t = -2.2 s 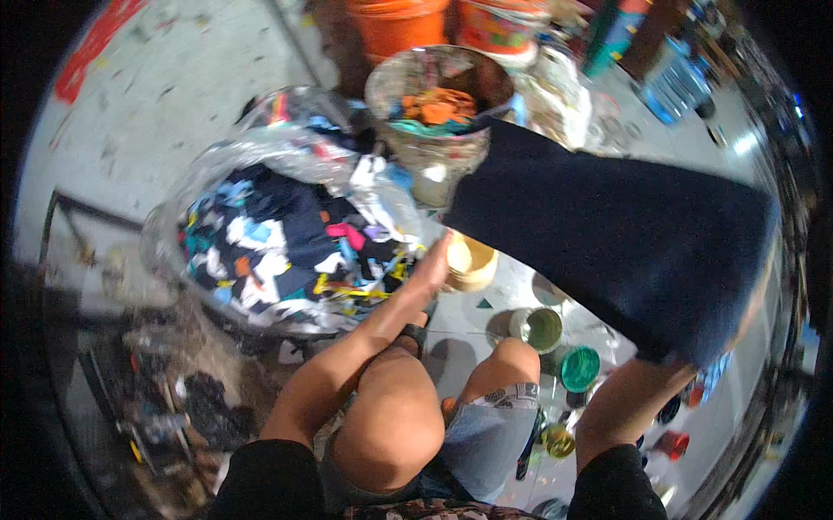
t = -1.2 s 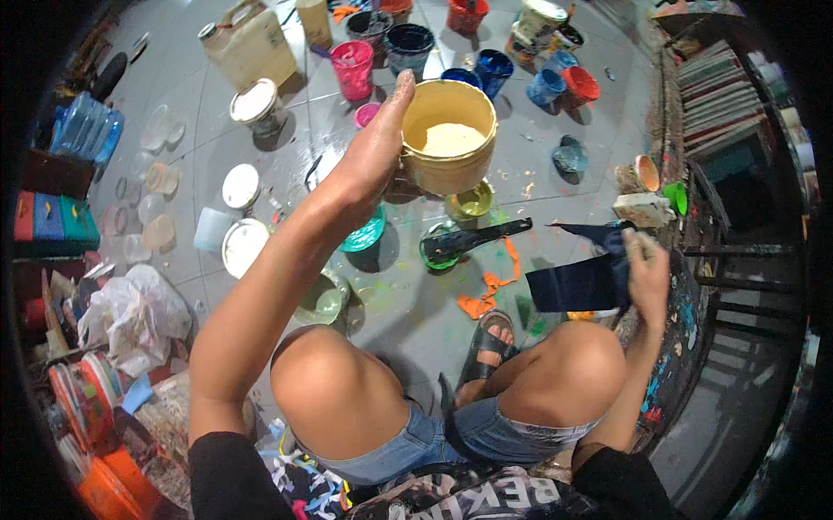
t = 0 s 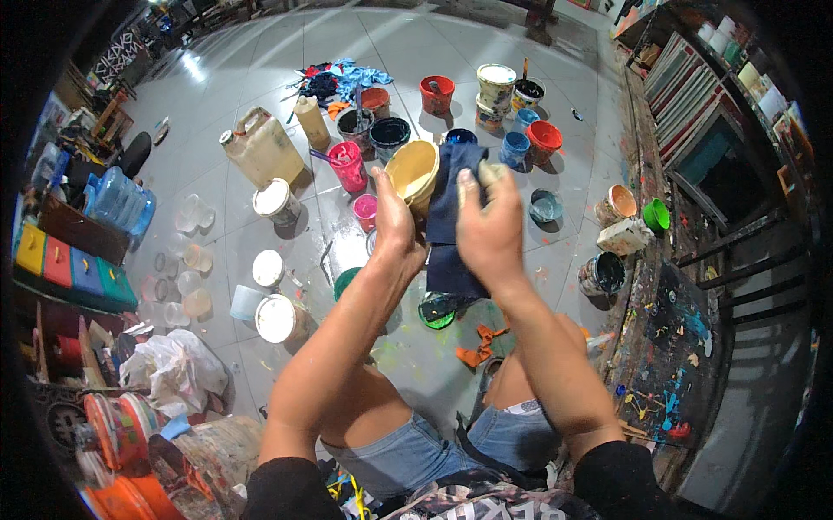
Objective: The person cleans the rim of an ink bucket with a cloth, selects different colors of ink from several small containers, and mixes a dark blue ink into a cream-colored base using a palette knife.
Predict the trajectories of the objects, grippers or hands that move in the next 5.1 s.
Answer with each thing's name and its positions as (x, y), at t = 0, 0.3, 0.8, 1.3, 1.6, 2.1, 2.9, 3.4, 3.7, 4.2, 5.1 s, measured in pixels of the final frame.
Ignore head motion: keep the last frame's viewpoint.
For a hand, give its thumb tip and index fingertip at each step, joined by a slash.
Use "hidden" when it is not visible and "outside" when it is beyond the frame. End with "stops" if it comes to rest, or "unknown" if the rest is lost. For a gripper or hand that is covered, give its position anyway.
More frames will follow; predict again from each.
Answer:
cream ink bucket: (414, 178) (416, 197) (403, 203) (402, 186) (409, 228) (404, 196) (421, 255) (405, 232) (403, 243) (410, 266) (410, 214)
dark navy wiping cloth: (452, 221) (439, 199) (426, 189) (437, 181) (439, 204) (433, 200) (446, 219) (438, 202) (434, 221) (447, 265) (435, 218)
left hand: (375, 167)/(427, 159) (373, 178)/(425, 180) (363, 181)/(409, 180) (366, 170)/(406, 168) (382, 183)/(401, 193) (371, 180)/(392, 186) (415, 210)/(425, 228) (401, 193)/(411, 207) (399, 206)/(406, 218) (415, 218)/(414, 239) (379, 188)/(388, 203)
right hand: (466, 173)/(470, 176) (453, 167)/(451, 168) (436, 168)/(421, 176) (425, 196)/(443, 168) (417, 200)/(404, 196) (425, 197)/(420, 178) (420, 220)/(407, 219) (428, 199)/(420, 196) (419, 226)/(410, 218) (410, 226)/(398, 254) (428, 208)/(430, 208)

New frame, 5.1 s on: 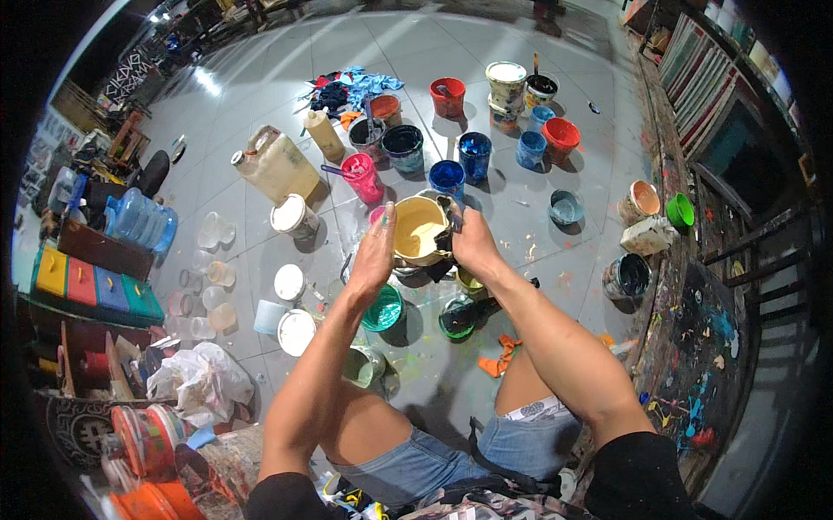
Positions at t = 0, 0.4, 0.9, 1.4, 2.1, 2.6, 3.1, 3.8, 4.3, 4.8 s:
cream ink bucket: (419, 230) (421, 265) (399, 252) (400, 253) (384, 241) (366, 217) (386, 219) (344, 214) (346, 208) (370, 235)
dark navy wiping cloth: (448, 231) (446, 234) (458, 218) (394, 210) (391, 211) (373, 280) (410, 199) (362, 218) (372, 217) (396, 214)
left hand: (385, 207)/(398, 219) (399, 232)/(404, 224) (366, 212)/(397, 207) (374, 215)/(389, 216) (348, 213)/(378, 218) (330, 201)/(358, 204) (349, 197)/(389, 193) (313, 218)/(347, 201) (309, 206)/(343, 194) (335, 212)/(334, 203)
right hand: (439, 221)/(442, 221) (434, 243)/(429, 242) (463, 196)/(458, 186) (408, 208)/(394, 204) (404, 223)/(393, 210) (394, 273)/(391, 274) (433, 183)/(426, 170) (376, 245)/(367, 217) (384, 242)/(378, 211) (405, 218)/(390, 202)

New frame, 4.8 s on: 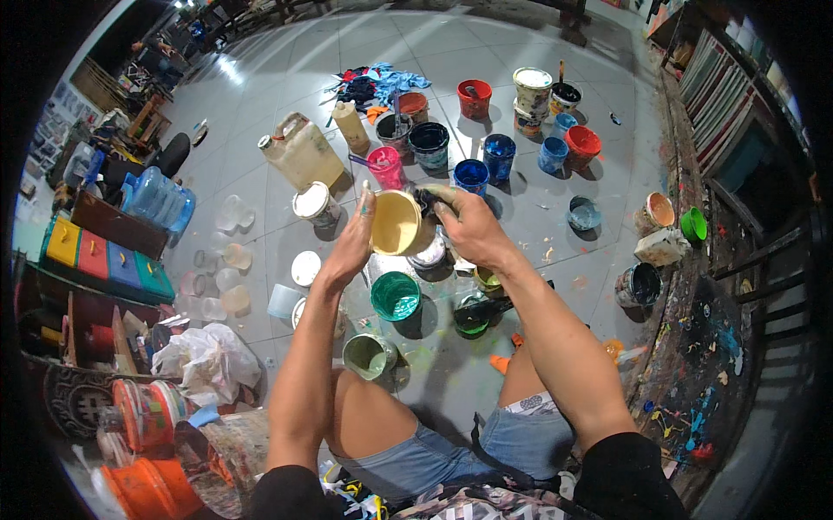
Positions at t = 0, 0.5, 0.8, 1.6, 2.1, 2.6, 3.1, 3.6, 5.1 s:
cream ink bucket: (400, 222) (426, 271) (422, 250) (400, 217) (381, 210) (400, 206) (411, 197) (412, 215) (410, 211)
dark navy wiping cloth: (428, 203) (421, 232) (433, 213) (419, 205) (393, 221) (432, 204) (450, 237) (453, 252) hidden
left hand: (368, 196)/(365, 189) (428, 243)/(387, 193) (406, 239)/(408, 200) (369, 200)/(393, 201) (353, 216)/(384, 201) (363, 202)/(395, 195) (369, 176)/(406, 178) (373, 186)/(403, 197) (374, 179)/(386, 178)
right hand: (437, 207)/(423, 190) (442, 241)/(426, 227) (442, 224)/(427, 211) (425, 209)/(418, 190) (403, 239)/(391, 217) (433, 203)/(433, 197) (436, 204)/(423, 193) (434, 214)/(419, 210) (437, 196)/(446, 187)

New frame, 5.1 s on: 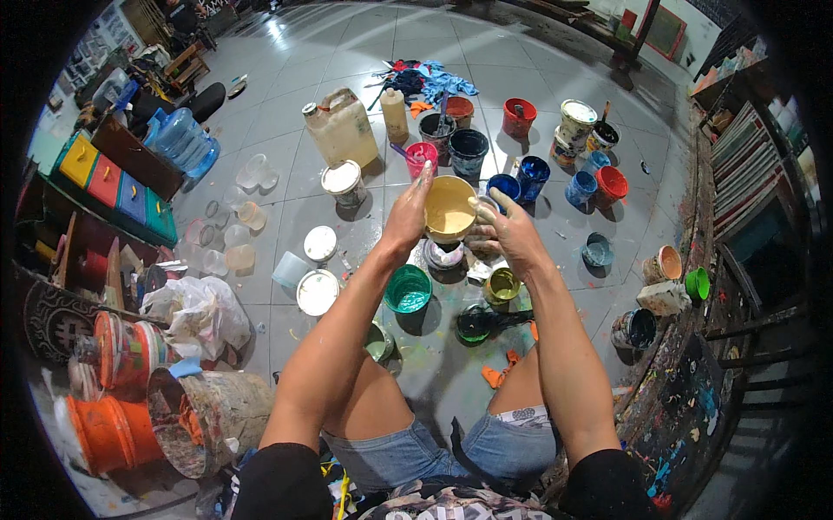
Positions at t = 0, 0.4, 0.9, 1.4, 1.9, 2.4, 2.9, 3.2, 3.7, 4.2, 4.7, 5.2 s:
cream ink bucket: (449, 209) (462, 194) (456, 212) (481, 208) (491, 197) (472, 205) (475, 227) (555, 201) (487, 224) (482, 226) (553, 215) (531, 206)
dark navy wiping cloth: hidden (442, 239) (423, 182) (442, 179) (472, 214) (437, 188) (442, 193) (467, 240) (451, 214) (440, 213) (486, 291) (483, 318)
left hand: (425, 170)/(431, 172) (424, 183)/(465, 187) (415, 172)/(433, 164) (437, 176)/(455, 173) (481, 214)/(449, 183) (430, 180)/(446, 186) (438, 183)/(453, 191) (460, 211)/(474, 227) (442, 195)/(477, 201) (445, 197)/(445, 213) (490, 300)/(473, 285) (506, 326)/(471, 321)
right hand: (480, 201)/(485, 195) (502, 188)/(484, 194) (488, 203)/(475, 203) (516, 189)/(488, 184) (512, 190)/(495, 192) (489, 204)/(485, 197) (512, 205)/(483, 209) (595, 189)/(548, 179) (510, 210)/(504, 207) (504, 208)/(494, 212) (604, 196)/(551, 187) (571, 191)/(543, 185)

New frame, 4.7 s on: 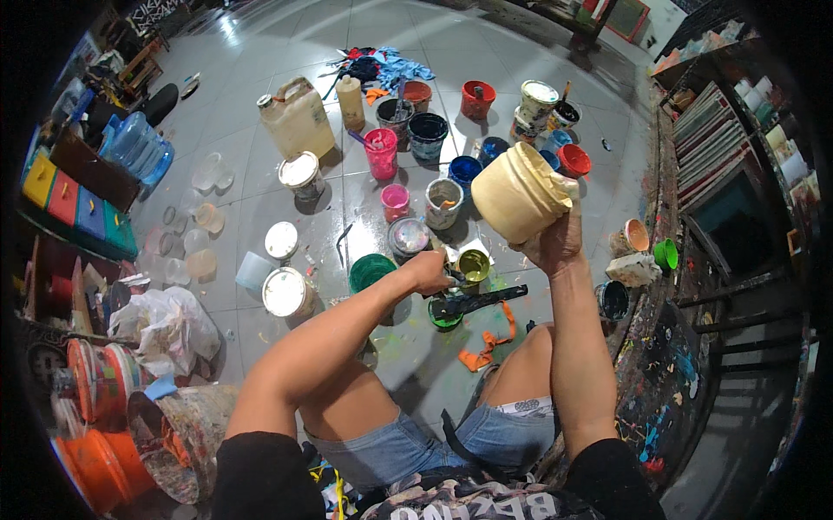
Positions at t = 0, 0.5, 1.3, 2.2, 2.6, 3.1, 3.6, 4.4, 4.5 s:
cream ink bucket: (521, 192) (498, 185) (542, 193) (521, 195) (514, 194) (496, 188) (484, 211) (410, 235) (424, 233)
dark navy wiping cloth: (454, 274) (454, 303) (483, 290) (478, 308) (487, 353) (487, 353) (487, 353) (469, 354) (477, 354)
left hand: (459, 284)/(439, 270) (477, 308)/(441, 307) (467, 262)/(487, 286) (502, 316)/(483, 318) (496, 300)/(484, 289) (465, 235)/(472, 195) (409, 238)/(455, 201) (399, 229)/(439, 214) (402, 228)/(444, 214)
right hand: (572, 171)/(516, 165) (539, 167)/(508, 163) (583, 181)/(551, 173) (562, 182)/(560, 171) (555, 175)/(535, 167) (544, 174)/(524, 166) (530, 194)/(514, 191) (477, 360)/(479, 348) (479, 357)/(481, 347)

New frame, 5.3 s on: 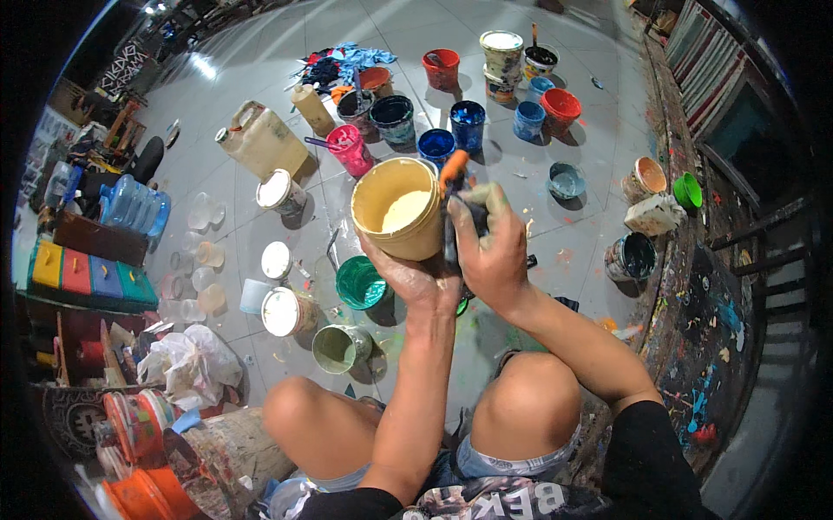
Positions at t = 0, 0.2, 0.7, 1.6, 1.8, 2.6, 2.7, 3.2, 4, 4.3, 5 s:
cream ink bucket: (400, 208) (397, 214) (421, 231) (452, 244) (442, 233) (164, 173) (96, 171) hidden hidden hidden hidden
dark navy wiping cloth: (459, 224) (463, 235) (489, 242) (525, 304) (510, 314) (514, 326) (514, 326) (514, 326) (514, 326) (514, 326) hidden
orange cloth strip: (453, 169) (454, 183) (461, 192) (521, 232) stops
left hand: (361, 224)/(386, 184) (361, 228)/(389, 187) (389, 231)/(428, 200) (424, 231)/(464, 222) (414, 220)/(454, 210) (147, 116)/(243, 120) (93, 111)/(170, 105) unknown
right hand: (451, 208)/(462, 199) (453, 225)/(458, 216) (476, 228)/(482, 220) (520, 288)/(527, 286) (509, 319)/(512, 309) (793, 366)/(771, 367) unknown

